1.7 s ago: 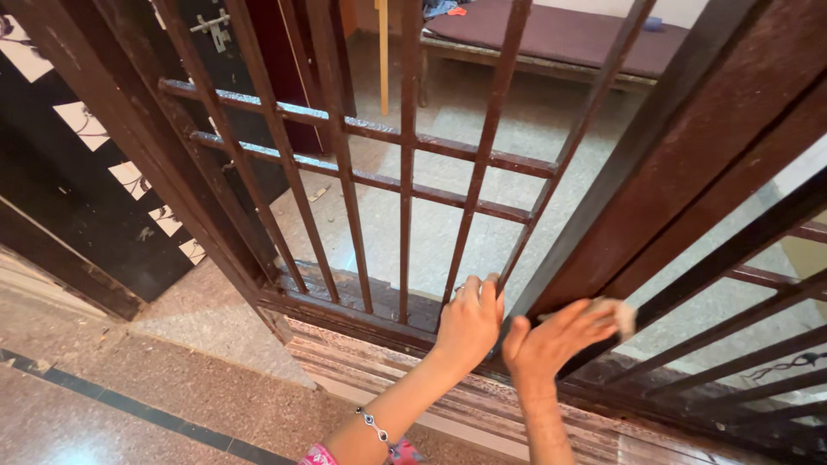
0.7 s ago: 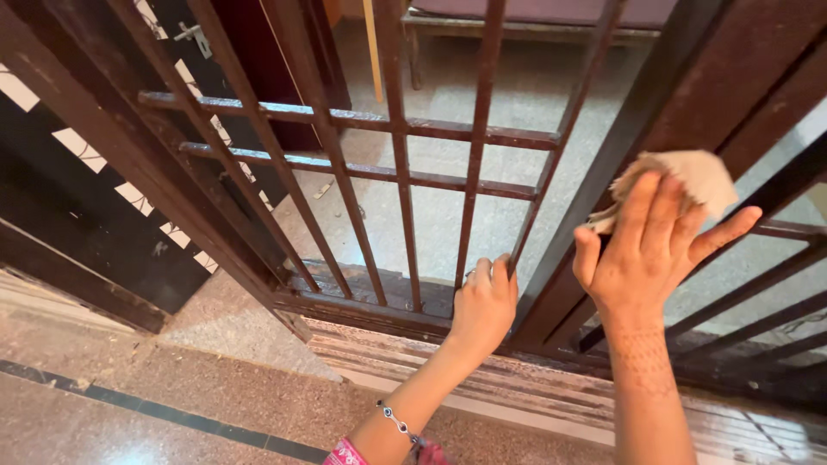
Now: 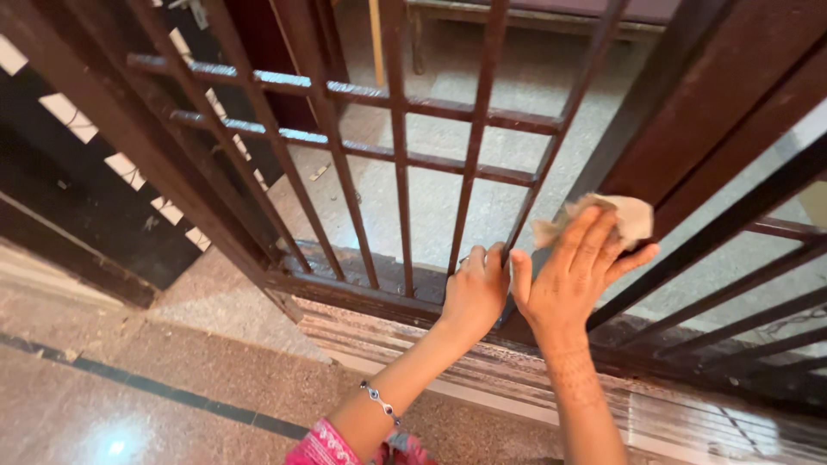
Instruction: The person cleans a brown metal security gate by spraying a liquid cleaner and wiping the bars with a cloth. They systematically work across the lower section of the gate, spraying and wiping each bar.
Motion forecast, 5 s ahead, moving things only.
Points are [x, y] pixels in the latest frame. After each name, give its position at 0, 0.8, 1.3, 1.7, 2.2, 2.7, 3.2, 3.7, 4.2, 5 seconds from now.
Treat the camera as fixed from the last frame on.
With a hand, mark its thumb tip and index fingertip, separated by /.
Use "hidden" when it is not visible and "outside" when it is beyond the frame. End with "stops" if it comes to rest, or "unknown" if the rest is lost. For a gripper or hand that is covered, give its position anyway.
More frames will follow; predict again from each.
beige cleaning cloth: [607, 217] [607, 241] [580, 281] [668, 211] [636, 247] [523, 343] [645, 218] [557, 313] [706, 174] [631, 218]
right hand: [516, 238]/[601, 196] [522, 254]/[598, 223] [513, 281]/[582, 260] [567, 236]/[650, 196] [563, 263]/[623, 239] [482, 358]/[517, 338] [557, 247]/[636, 210] [501, 315]/[546, 301] [579, 206]/[684, 163] [544, 247]/[612, 205]

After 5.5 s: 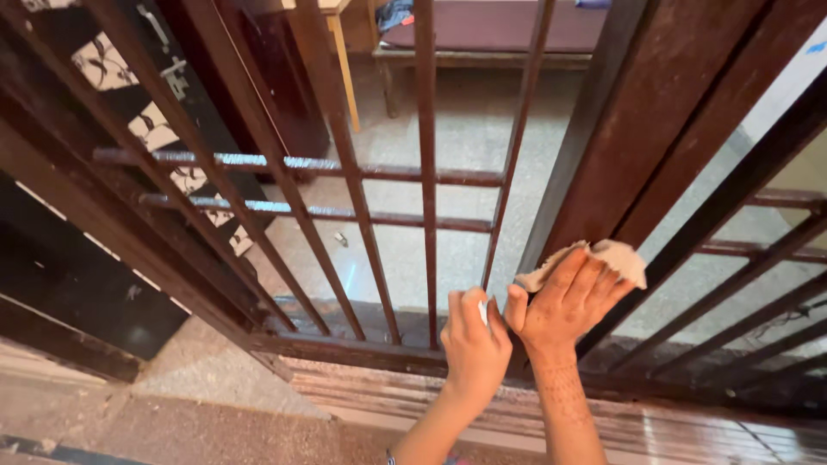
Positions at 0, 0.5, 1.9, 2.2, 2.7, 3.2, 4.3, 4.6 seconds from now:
beige cleaning cloth: [601, 260] [586, 284] [582, 259] [538, 337] [615, 209] [546, 328] [556, 307] [534, 367]
right hand: [516, 286]/[580, 251] [528, 310]/[550, 275] [515, 267]/[568, 245] [497, 342]/[515, 325] [529, 249]/[594, 203] [498, 335]/[533, 315] [503, 308]/[541, 299] [501, 378]/[521, 356]

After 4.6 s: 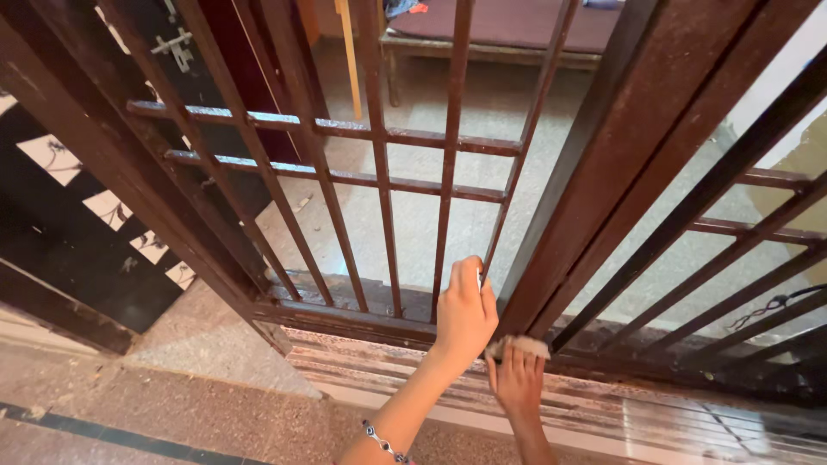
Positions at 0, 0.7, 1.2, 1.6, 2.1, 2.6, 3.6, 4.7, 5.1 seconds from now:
beige cleaning cloth: [523, 346] [536, 329] hidden hidden hidden [526, 343] hidden [659, 250] [614, 284]
small white spray bottle: [479, 278] [474, 274] [463, 274] [462, 272] [458, 274] [458, 281] [555, 314] [553, 301] [555, 299]
left hand: [487, 281]/[479, 263] [478, 277]/[471, 258] [470, 277]/[462, 256] [468, 275]/[460, 254] [467, 274]/[458, 259] [469, 275]/[454, 258] [578, 296]/[567, 287] [568, 294]/[570, 286] [572, 291]/[570, 281]
right hand: [491, 356]/[511, 335] [554, 327]/[555, 318] [509, 355]/[524, 320] [512, 364]/[529, 323] [511, 368]/[528, 329] [511, 378]/[534, 329] [510, 363]/[512, 343] [649, 255]/[652, 241] [589, 279]/[595, 273]

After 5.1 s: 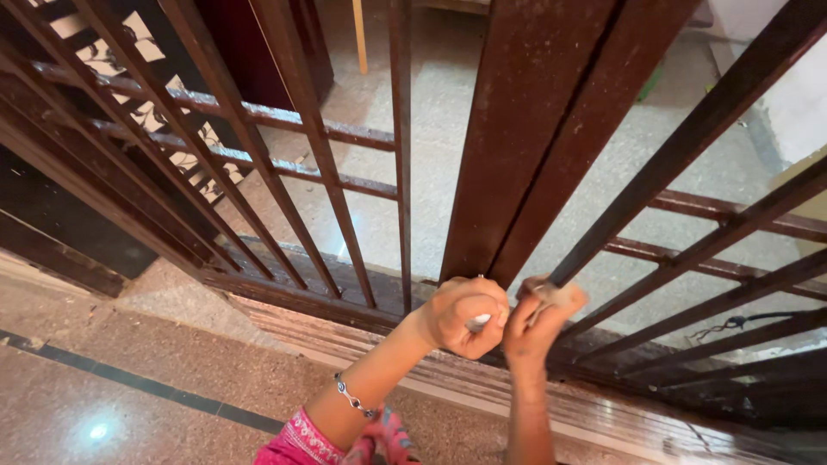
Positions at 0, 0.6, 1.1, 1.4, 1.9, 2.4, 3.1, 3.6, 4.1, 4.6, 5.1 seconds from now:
beige cleaning cloth: [558, 298] [558, 299] [517, 335] [568, 298] [520, 331] [580, 272] [570, 293] [532, 311] [599, 242] [519, 328] [585, 265]
right hand: [535, 290]/[541, 285] [542, 297]/[536, 294] [491, 329]/[501, 316] [546, 286]/[544, 270] [490, 320]/[498, 306] [557, 262]/[547, 251] [556, 295]/[565, 262] [516, 308]/[515, 297] [574, 239]/[562, 226] [497, 317]/[498, 307] [561, 253]/[552, 249]

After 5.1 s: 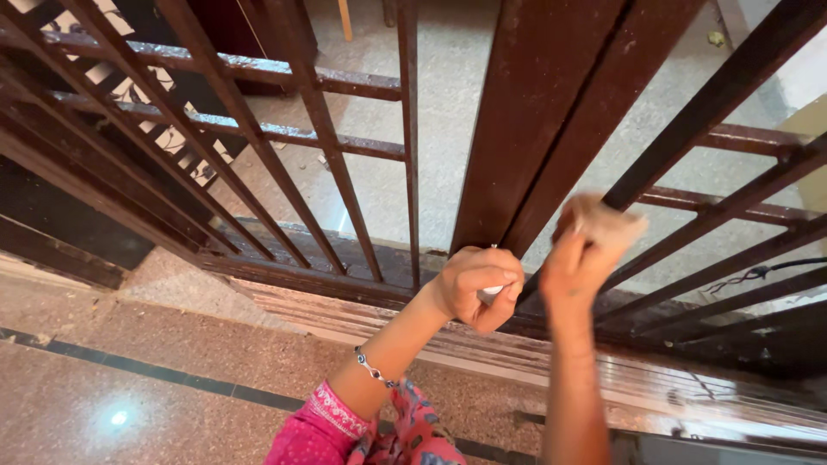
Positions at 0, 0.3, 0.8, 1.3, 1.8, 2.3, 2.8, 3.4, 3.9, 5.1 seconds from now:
beige cleaning cloth: [607, 227] [544, 289] [566, 309] [758, 124] [773, 129] [668, 156] [640, 165] [656, 154] [710, 238] [622, 196]
right hand: [582, 216]/[571, 213] [512, 282]/[511, 288] [582, 316]/[592, 291] [720, 166]/[716, 146] [704, 169]/[711, 129] [617, 208]/[647, 156] [627, 188]/[613, 132] [612, 189]/[604, 150] [670, 237]/[760, 220] [634, 189]/[640, 191]

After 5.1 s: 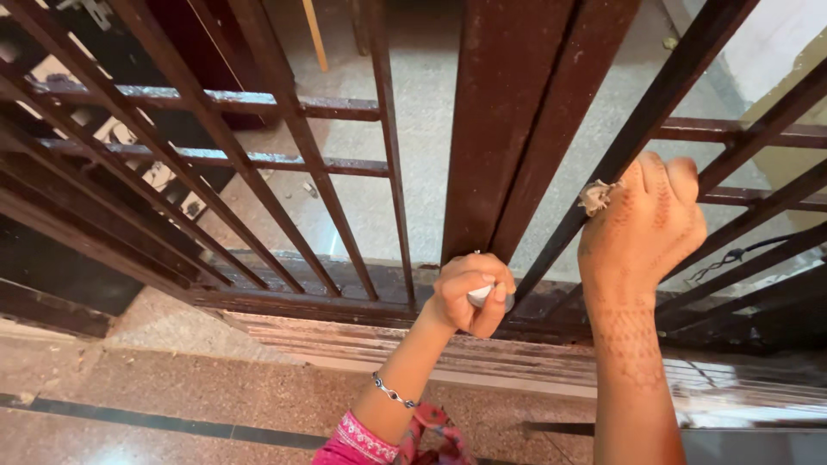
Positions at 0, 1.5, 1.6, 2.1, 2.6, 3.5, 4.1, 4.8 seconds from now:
beige cleaning cloth: [598, 196] [686, 208] [695, 189] [758, 239] [681, 208] [662, 221] [688, 182] [681, 126]
small white spray bottle: [479, 294] hidden hidden [582, 258] [576, 281] stops
left hand: [498, 280]/[485, 276] [584, 274]/[616, 269] [586, 272]/[615, 266] [582, 272]/[606, 268] [594, 285]/[607, 286] [595, 287]/[602, 288] stops
right hand: [609, 188]/[614, 190] [709, 222]/[698, 212] [712, 222]/[694, 220] [748, 265]/[798, 216] [710, 235]/[696, 234] [640, 231]/[656, 200] [715, 204]/[720, 182] [675, 176]/[659, 147]

